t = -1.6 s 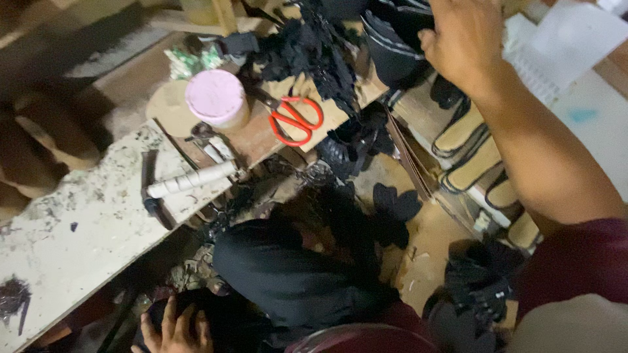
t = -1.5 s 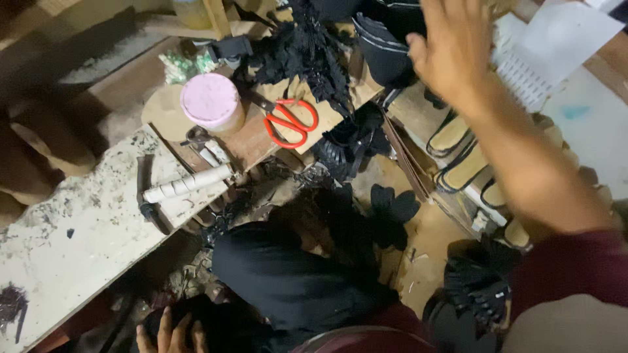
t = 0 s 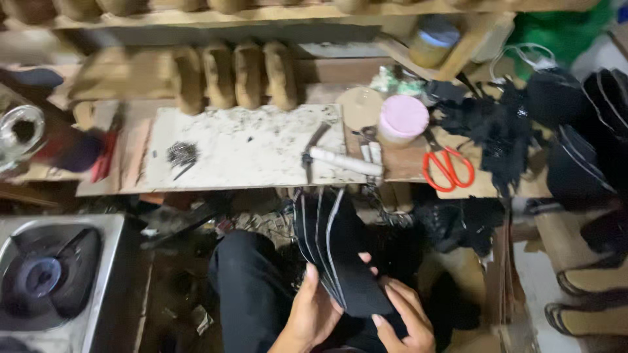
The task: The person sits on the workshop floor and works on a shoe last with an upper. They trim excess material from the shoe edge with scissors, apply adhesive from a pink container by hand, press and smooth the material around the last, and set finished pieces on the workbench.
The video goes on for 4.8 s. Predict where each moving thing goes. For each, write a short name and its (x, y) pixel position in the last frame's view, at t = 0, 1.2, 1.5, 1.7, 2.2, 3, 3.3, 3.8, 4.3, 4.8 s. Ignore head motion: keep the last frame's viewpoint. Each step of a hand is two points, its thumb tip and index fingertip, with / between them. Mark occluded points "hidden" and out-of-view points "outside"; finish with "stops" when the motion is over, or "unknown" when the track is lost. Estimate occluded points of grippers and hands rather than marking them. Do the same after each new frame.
black shoe upper: (353, 255) (321, 151) (328, 117) (329, 126) stops
black shoe upper: (314, 235) (229, 265) (229, 272) (228, 270) (170, 253) (183, 278) outside outside outside hidden
black shoe upper: (300, 231) hidden hidden hidden hidden (224, 239) (273, 225) (265, 243) (32, 189) outside
left hand: (310, 266)/(355, 255) (201, 277)/(216, 264) (204, 290)/(181, 276) (244, 307)/(249, 293) (196, 322)/(185, 307) (116, 343)/(118, 332) outside outside (10, 325)/outside outside
right hand: (379, 318)/(387, 288) (331, 208)/(336, 197) (311, 143)/(311, 128) (291, 177)/(286, 156) (269, 268)/(266, 250) (244, 275)/(250, 272) (287, 237)/(281, 230) (276, 252)/(271, 251) (259, 258)/(250, 229) (284, 240)/(276, 221)

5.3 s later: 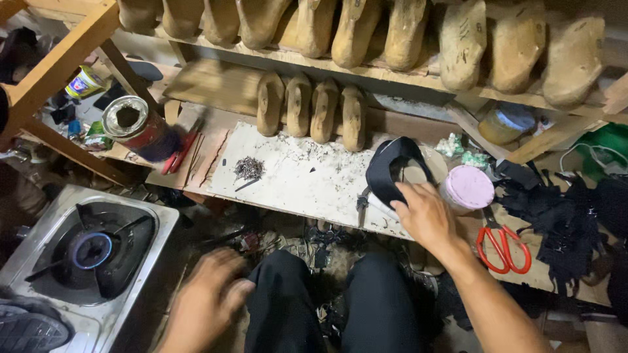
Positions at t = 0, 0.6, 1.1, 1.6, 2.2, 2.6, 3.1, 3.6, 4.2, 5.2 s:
black shoe upper: (396, 172) (417, 130) (410, 138) stops
wooden shoe last: (353, 119) (353, 119) (352, 117) (308, 261) (332, 278) (341, 288) (343, 305) (324, 313) stops
tan insole with dark edging: hidden hidden hidden hidden hidden hidden hidden (333, 227) (305, 209) (280, 171)
tan insole with dark edging: hidden hidden hidden hidden hidden hidden hidden (337, 228) (308, 208) (282, 177)
tan insole with dark edging: hidden hidden hidden hidden hidden hidden hidden (340, 220) (313, 205) (325, 168)
tan insole with dark edging: hidden hidden hidden hidden hidden hidden hidden (347, 219) (319, 203) (330, 166)
left hand: (244, 287)/(236, 259) (293, 309)/(292, 290) (291, 302)/(290, 289) (313, 295)/(293, 256) (334, 296)/(351, 269) (340, 307)/(358, 283) (329, 343)/(344, 303) (335, 272)/(340, 244) (311, 240)/(311, 219) (316, 234)/(307, 204)
right hand: (394, 201)/(400, 181) (368, 143)/(375, 125) (338, 112)/(351, 111) (333, 287)/(337, 260) outside/(457, 351) outside outside (366, 296)/(361, 273) (314, 257)/(324, 225) (321, 209)/(330, 192)

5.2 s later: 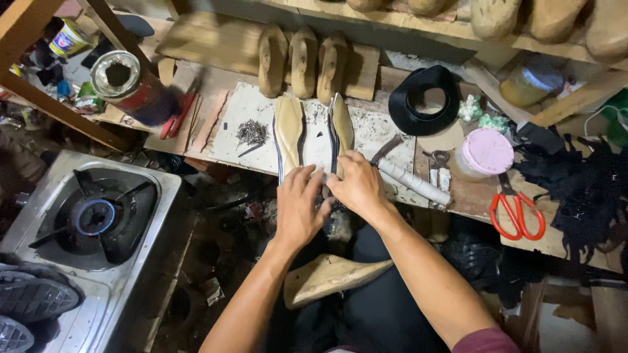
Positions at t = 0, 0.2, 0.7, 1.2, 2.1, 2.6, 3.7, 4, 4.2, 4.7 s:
wooden shoe last: (332, 277) (332, 277) (332, 277) (332, 277) (332, 277) (332, 277) (352, 267) (333, 260) stops
tan insole with dark edging: (289, 132) (288, 133) (289, 134) (288, 131) (286, 132) (280, 131) (376, 239) (365, 251) (343, 257) (331, 257)
tan insole with dark edging: (336, 130) (336, 130) (340, 132) (337, 146) stops
tan insole with dark edging: (342, 127) (343, 127) (347, 129) (346, 136) (361, 136) (360, 142) stops
left hand: (327, 199)/(318, 168) (330, 199)/(328, 171) (338, 197)/(335, 168) (325, 198)/(328, 166) (310, 188)/(299, 162) (291, 174)/(279, 156) (320, 293)/(329, 256) (316, 280)/(309, 242) (308, 278)/(298, 242) (303, 278)/(292, 242)
right hand: (332, 174)/(341, 156) (332, 173)/(341, 155) (339, 173)/(348, 155) (343, 172)/(349, 154) (346, 176)/(361, 160) (350, 223)/(354, 205) (381, 259)/(380, 236) (368, 264)/(365, 245) (346, 267)/(342, 252) (329, 271)/(325, 255)

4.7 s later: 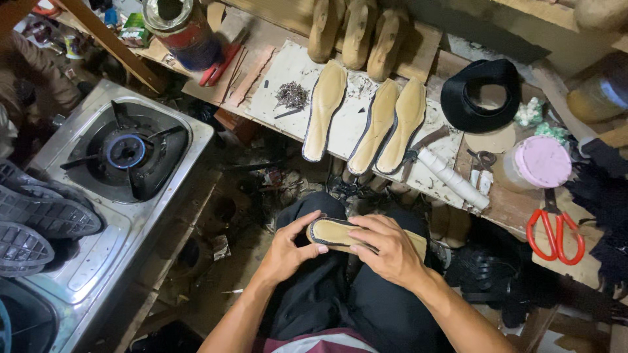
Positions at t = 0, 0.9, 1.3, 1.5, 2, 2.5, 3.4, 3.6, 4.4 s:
tan insole with dark edging: (358, 236) (364, 244) (364, 262) (363, 265) (360, 261) (360, 257) (360, 243) stops
left hand: (324, 251)/(318, 213) (337, 240)/(331, 225) (317, 257)/(313, 236) (314, 260)/(311, 237) (307, 253)/(309, 235) (305, 249)/(308, 232) (338, 239)/(331, 223) (336, 237)/(329, 221) (326, 237)/(315, 222)
right hand: (354, 249)/(353, 233) (372, 260)/(367, 242) (416, 270)/(421, 241) (412, 275)/(417, 248) (401, 277)/(414, 242) (403, 262)/(412, 236) (358, 259)/(362, 238) (357, 256)/(360, 235) (298, 111)/(300, 107)

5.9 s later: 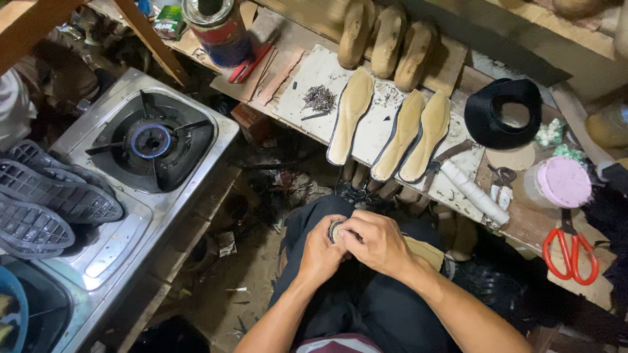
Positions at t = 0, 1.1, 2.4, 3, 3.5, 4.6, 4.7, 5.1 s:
wooden shoe last: (388, 253) (398, 250) (393, 251) (391, 251) (393, 252) (404, 237) (407, 249) (387, 297)
tan insole with dark edging: (392, 249) (403, 247) (396, 247) (395, 248) (396, 249) (408, 250) (412, 256) (387, 300)
hammer with white wrapped handle: (468, 187) (468, 187) (395, 285) (365, 261) (371, 260) (462, 193) stops
left hand: (347, 234)/(345, 222) (347, 236)/(345, 218) (357, 236)/(349, 221) (351, 238)/(349, 219) (354, 238)/(350, 221) (360, 266)/(349, 250) (371, 279)/(360, 256) (389, 297)/(389, 263)
right hand: (343, 233)/(348, 230) (336, 240)/(343, 237) (389, 285)/(383, 269) (378, 278)/(373, 266) (384, 272)/(379, 260) (435, 256)/(457, 227) (431, 260)/(454, 230) (390, 304)/(404, 263)

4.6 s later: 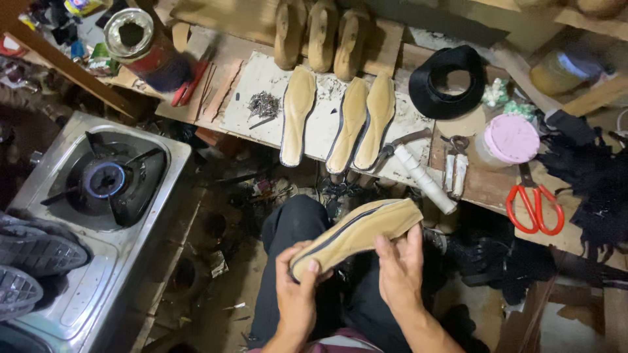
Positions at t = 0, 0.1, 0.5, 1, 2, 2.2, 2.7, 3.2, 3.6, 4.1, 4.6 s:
wooden shoe last: (351, 226) (356, 237) (341, 288) (338, 287) (336, 284) (335, 284) (325, 283) (308, 272) (297, 269) (284, 272) (298, 288)
tan insole with dark edging: (357, 238) (361, 243) (341, 291) (338, 290) (336, 287) (335, 287) (326, 283) (309, 272) (298, 269) (285, 272) (299, 289)
left hand: (314, 263)/(304, 249) (326, 274)/(316, 252) (340, 288)/(340, 254) (337, 274)/(338, 255) (334, 267)/(337, 250) (332, 265)/(336, 251) (321, 257)/(326, 244) (303, 254)/(309, 240) (291, 254)/(298, 240) (278, 257)/(284, 243) (292, 270)/(296, 254)
right hand: (379, 239)/(399, 206) (376, 244)/(397, 209) (346, 295)/(355, 252) (343, 285)/(352, 242) (341, 282)/(345, 245) (338, 282)/(344, 248) (313, 176)/(314, 166) (242, 112)/(233, 108) (231, 107)/(230, 106) (220, 89)/(230, 87) (236, 89)/(241, 94)

